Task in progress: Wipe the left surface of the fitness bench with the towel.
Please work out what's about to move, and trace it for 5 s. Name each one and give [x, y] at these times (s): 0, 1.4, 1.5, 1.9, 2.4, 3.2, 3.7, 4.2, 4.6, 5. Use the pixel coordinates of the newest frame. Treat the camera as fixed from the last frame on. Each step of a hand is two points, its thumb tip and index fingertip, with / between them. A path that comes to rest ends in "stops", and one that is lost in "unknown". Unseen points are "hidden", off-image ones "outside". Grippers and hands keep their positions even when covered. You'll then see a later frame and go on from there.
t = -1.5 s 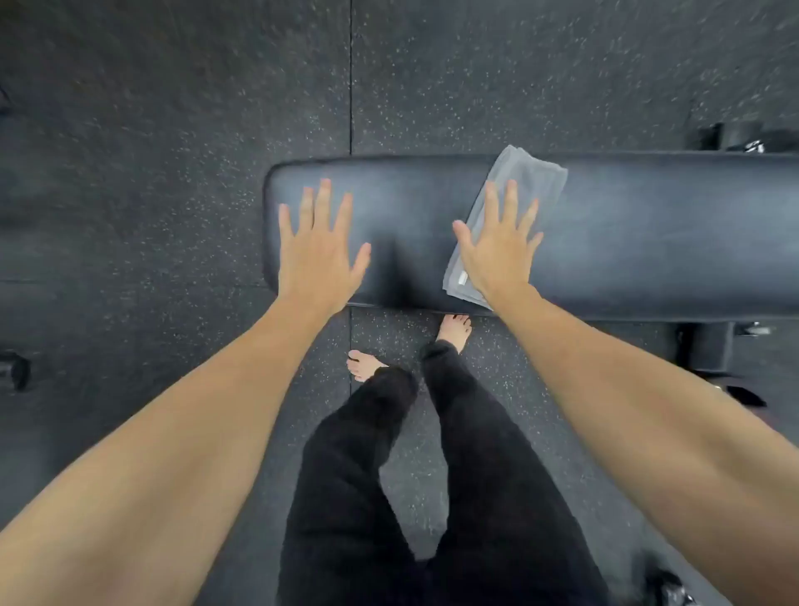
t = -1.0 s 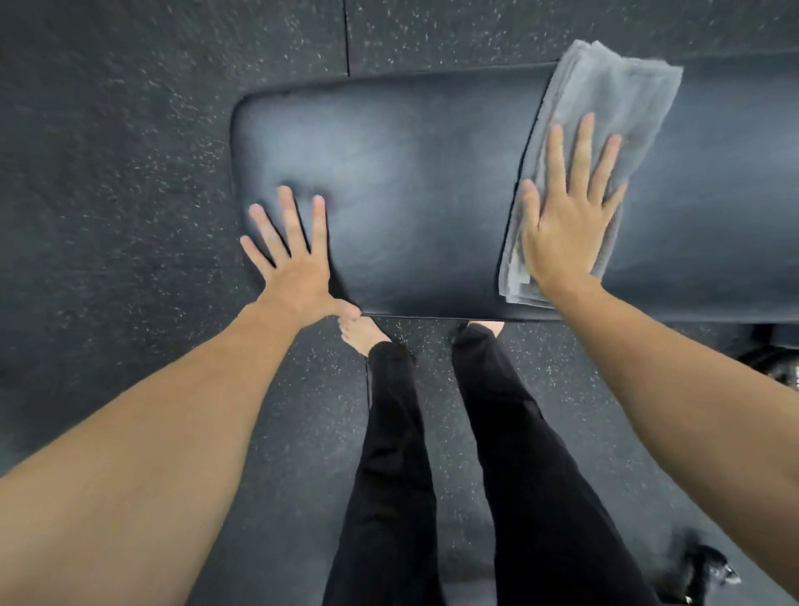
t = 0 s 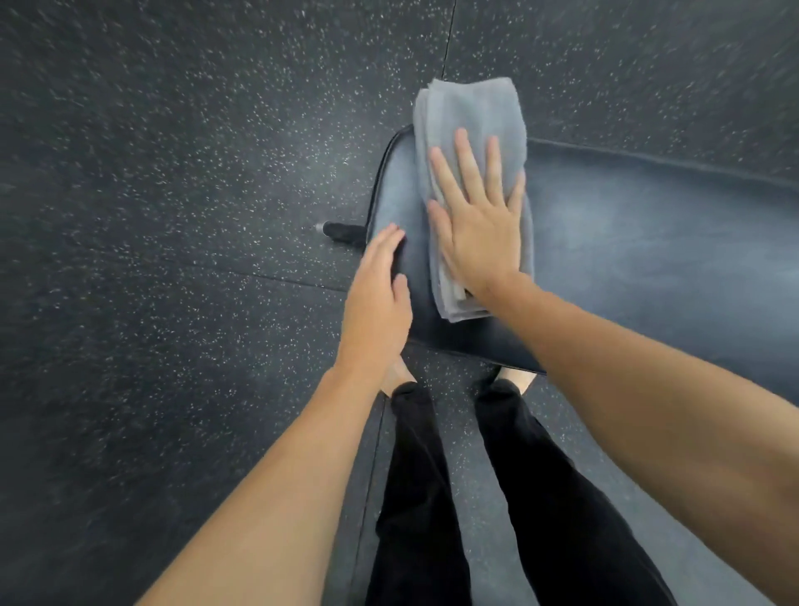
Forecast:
gray folded towel: [474, 197] [562, 193] [587, 202] [711, 227] [579, 299] [742, 336] outside outside [714, 320] outside
left hand: [398, 277]/[400, 227] [521, 338]/[512, 195] [524, 340]/[517, 196] [522, 342]/[520, 199] [516, 344]/[519, 204] [684, 377]/[679, 240] [685, 380]/[692, 238] [681, 379]/[689, 237] [676, 377]/[680, 241] [677, 384]/[690, 241]
right hand: [436, 199]/[439, 152] [529, 180]/[529, 135] [557, 180]/[556, 138] [690, 202]/[706, 162] [540, 315]/[554, 273] [709, 341]/[724, 301] [796, 220]/outside [793, 361]/outside [672, 335]/[682, 290] outside

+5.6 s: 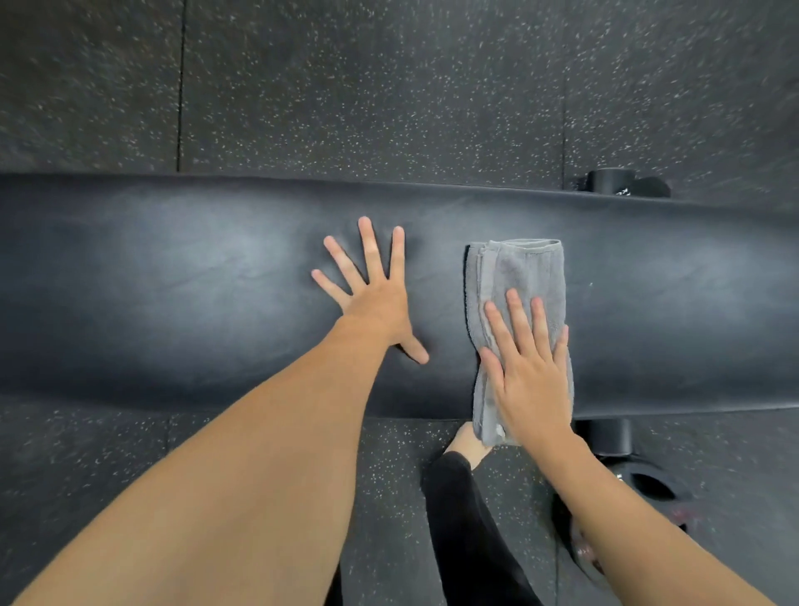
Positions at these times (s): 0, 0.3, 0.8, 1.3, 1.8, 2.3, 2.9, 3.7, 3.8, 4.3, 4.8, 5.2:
gray folded towel: [518, 337] [475, 273] [591, 246] [551, 359] [549, 339] [623, 330] [665, 257] [734, 265] [742, 269] [640, 342] [784, 344] [746, 264]
left hand: [433, 360]/[389, 228] [432, 359]/[388, 226] [436, 364]/[393, 225] [438, 362]/[389, 227] [447, 358]/[404, 228] [570, 347]/[500, 223] [572, 348]/[500, 225] [569, 354]/[506, 226] [568, 355]/[506, 226] [568, 356]/[508, 227] [705, 330]/[649, 205] [696, 326]/[635, 205]
right hand: [489, 348]/[496, 306] [440, 269]/[448, 227] [567, 219]/[571, 186] [514, 384]/[528, 343] [523, 345]/[531, 303] [588, 323]/[603, 283] [645, 232]/[649, 197] [714, 237]/[715, 202] [721, 250]/[722, 212] [605, 356]/[610, 313] [751, 348]/[760, 310] [715, 252]/[726, 215]

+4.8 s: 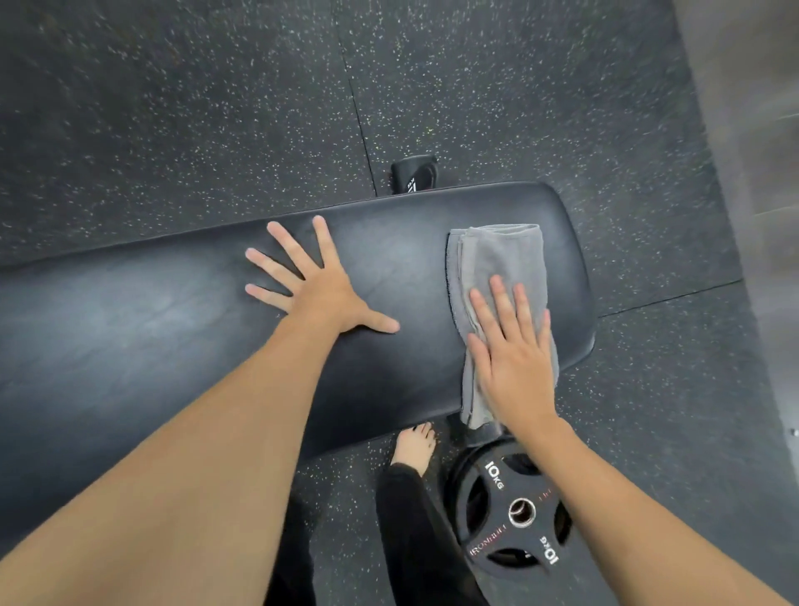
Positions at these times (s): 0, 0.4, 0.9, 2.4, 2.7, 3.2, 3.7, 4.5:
gray folded towel: [502, 322] [447, 249] [525, 242] [529, 299] [449, 228] [378, 235] [327, 252] [77, 294]
left hand: [404, 333]/[319, 217] [406, 329]/[308, 219] [409, 330]/[312, 216] [462, 335]/[381, 213] [381, 325]/[321, 225] [253, 389]/[154, 267] [250, 391]/[161, 269] outside
right hand: [475, 334]/[477, 292] [412, 245]/[415, 204] [500, 214]/[495, 177] [494, 300]/[487, 259] [397, 185]/[385, 192] [321, 193]/[331, 217] [272, 219]/[296, 219] outside/[36, 268]

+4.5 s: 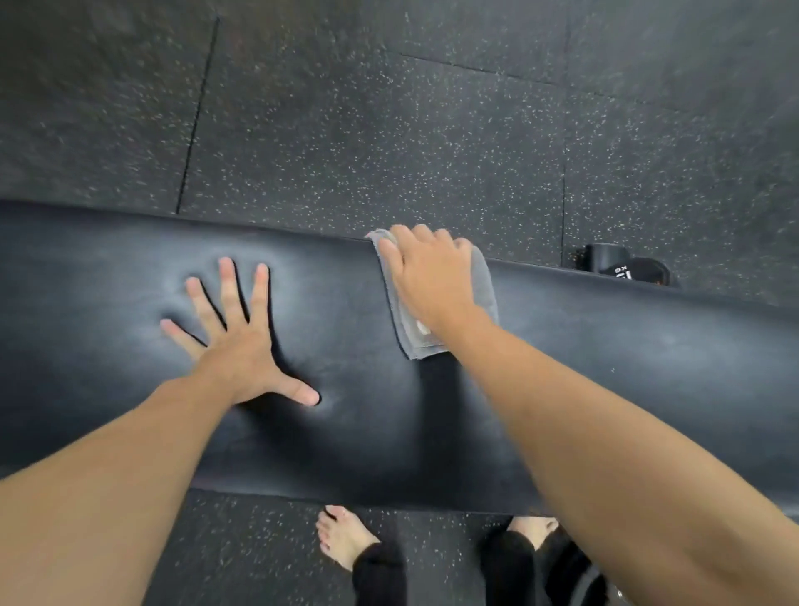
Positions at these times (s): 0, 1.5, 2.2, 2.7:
gray folded towel: [437, 287] [416, 294] [132, 248] [195, 255]
left hand: [331, 407]/[260, 264] [207, 371]/[169, 234] [16, 397]/outside [40, 385]/outside
right hand: [390, 244]/[403, 252] [387, 265]/[395, 237] [77, 203]/[114, 221] [151, 208]/[193, 213]

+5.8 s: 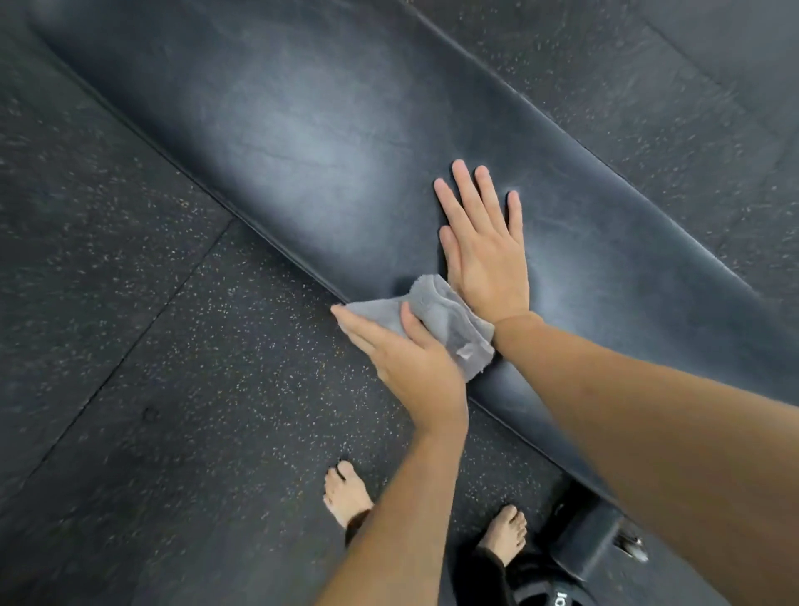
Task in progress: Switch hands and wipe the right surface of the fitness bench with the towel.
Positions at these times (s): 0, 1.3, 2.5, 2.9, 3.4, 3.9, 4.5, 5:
gray folded towel: [431, 327] [668, 458] outside outside outside outside outside outside
left hand: [392, 293]/[323, 299] [713, 486]/[726, 442] [754, 496]/[775, 455] [779, 495]/outside outside outside outside outside
right hand: [452, 225]/[444, 182] [769, 419]/[749, 382] [753, 588]/outside outside outside outside outside outside

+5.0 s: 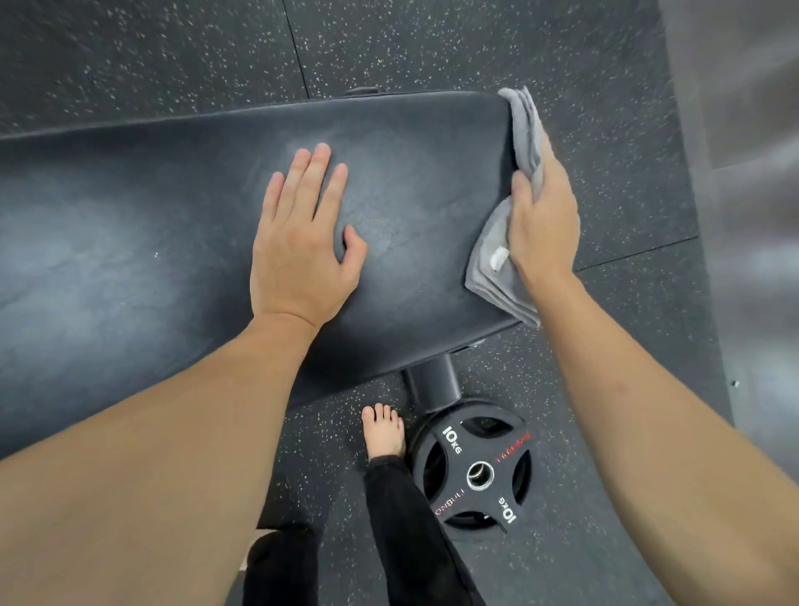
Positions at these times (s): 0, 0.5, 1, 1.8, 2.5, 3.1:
gray folded towel: [518, 212] [520, 291] [329, 163] [205, 169] outside outside
left hand: [342, 221]/[332, 161] [341, 221]/[333, 162] [171, 223]/[157, 173] [100, 241]/[82, 191] outside outside
right hand: [525, 174]/[541, 139] [494, 299]/[521, 270] [275, 172]/[271, 112] [111, 114]/[153, 124] outside outside

